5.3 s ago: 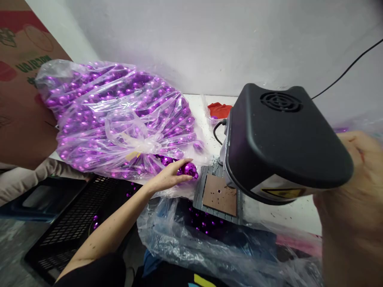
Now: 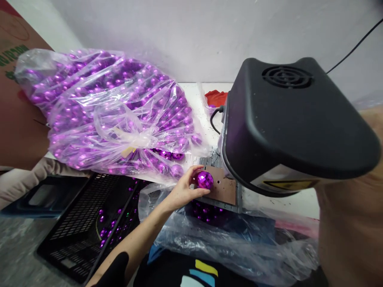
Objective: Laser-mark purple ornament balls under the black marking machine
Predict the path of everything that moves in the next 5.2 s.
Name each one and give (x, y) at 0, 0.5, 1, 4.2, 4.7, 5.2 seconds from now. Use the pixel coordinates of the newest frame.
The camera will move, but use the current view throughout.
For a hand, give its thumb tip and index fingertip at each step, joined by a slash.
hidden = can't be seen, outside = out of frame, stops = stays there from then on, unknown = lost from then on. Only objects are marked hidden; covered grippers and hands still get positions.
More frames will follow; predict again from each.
shiny purple ornament ball: (205, 181) (216, 179) (222, 183) hidden hidden hidden
shiny purple ornament ball: (178, 155) (178, 155) (178, 155) hidden (188, 166) (203, 177)
left hand: (210, 190)/(205, 169) (220, 187)/(218, 169) (229, 188)/(225, 175) (184, 167)/(187, 166) (192, 174)/(193, 157) (197, 169)/(204, 168)

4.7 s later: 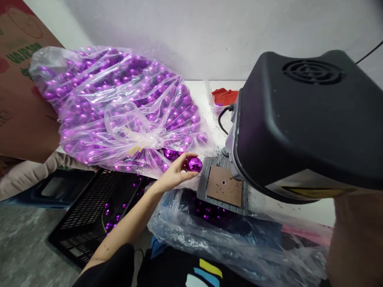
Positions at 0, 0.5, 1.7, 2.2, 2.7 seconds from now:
shiny purple ornament ball: (194, 165) (209, 176) (229, 183) (218, 176) (223, 177)
left hand: (198, 173)/(199, 156) (203, 169)/(210, 167) (235, 194)/(230, 174) (225, 177)/(223, 172) (232, 185)/(227, 175)

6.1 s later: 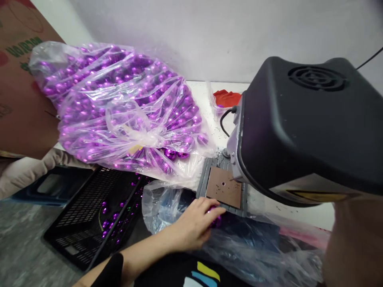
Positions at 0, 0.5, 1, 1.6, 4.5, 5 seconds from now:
shiny purple ornament ball: (183, 154) (191, 165) (203, 181) (225, 179) (213, 211) hidden
shiny purple ornament ball: (170, 153) (170, 153) (170, 153) (170, 153) (170, 153) (190, 164)
left hand: (209, 228)/(228, 208) (188, 158)/(193, 151) (211, 185)/(210, 173) (233, 193)/(226, 173) (213, 235)/(226, 205) (177, 159)/(176, 156)

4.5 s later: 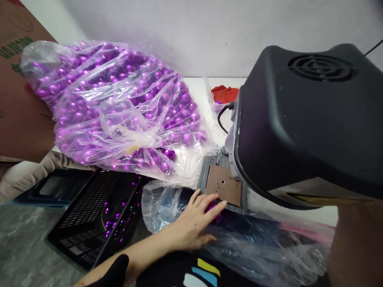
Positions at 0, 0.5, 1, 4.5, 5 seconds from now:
shiny purple ornament ball: (169, 155) (190, 165) (216, 177) (217, 211) hidden
left hand: (213, 234)/(226, 204) (176, 158)/(175, 155) (222, 184)/(218, 168) (219, 221)/(229, 199) (194, 152)/(198, 140)

